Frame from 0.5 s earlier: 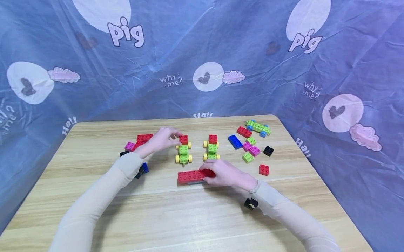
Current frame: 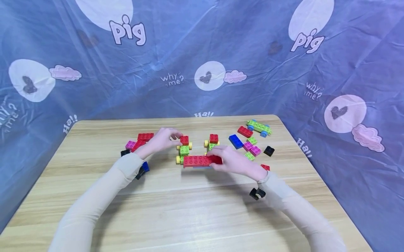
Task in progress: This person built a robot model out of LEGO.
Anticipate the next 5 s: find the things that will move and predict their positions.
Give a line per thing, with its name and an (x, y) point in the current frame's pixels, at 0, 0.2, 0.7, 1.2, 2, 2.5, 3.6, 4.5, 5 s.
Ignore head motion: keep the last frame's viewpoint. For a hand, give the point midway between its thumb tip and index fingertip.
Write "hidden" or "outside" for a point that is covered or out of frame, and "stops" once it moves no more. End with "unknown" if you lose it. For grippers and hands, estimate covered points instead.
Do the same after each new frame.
long red LEGO plate assembly: (203, 161) (204, 150) (201, 135) stops
right hand: (212, 161) (213, 151) (211, 135) (209, 134) (207, 135) (207, 135) (214, 136) stops

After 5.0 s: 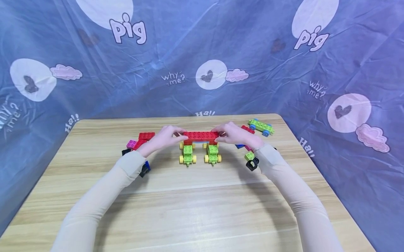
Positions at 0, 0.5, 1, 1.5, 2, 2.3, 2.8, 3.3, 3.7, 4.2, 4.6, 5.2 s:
right hand: (216, 137) (216, 137) (216, 136) (216, 136) (213, 137) (209, 136) (208, 136) (208, 137) (214, 136) stops

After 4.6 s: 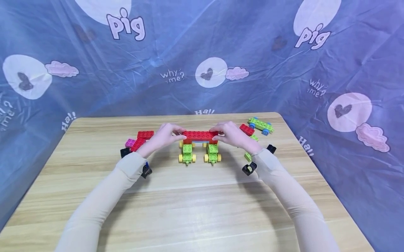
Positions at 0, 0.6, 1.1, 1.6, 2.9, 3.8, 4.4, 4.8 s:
small black LEGO brick: (125, 153) (125, 153) (125, 153) (125, 153) (124, 153) (123, 144) (157, 130) (177, 130)
left hand: (189, 134) (189, 134) (189, 134) (184, 133) (124, 155) (122, 144) (155, 130) (177, 129)

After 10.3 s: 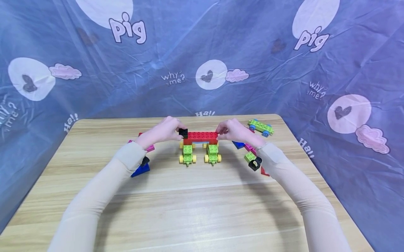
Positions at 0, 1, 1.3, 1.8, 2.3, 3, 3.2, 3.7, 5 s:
small black LEGO brick: hidden hidden hidden (270, 151) (270, 151) (271, 150) (271, 146) (257, 137) (223, 133)
right hand: (221, 137) (221, 136) (222, 136) (241, 128) (267, 137) (275, 151) (275, 147) (260, 139) (226, 133)

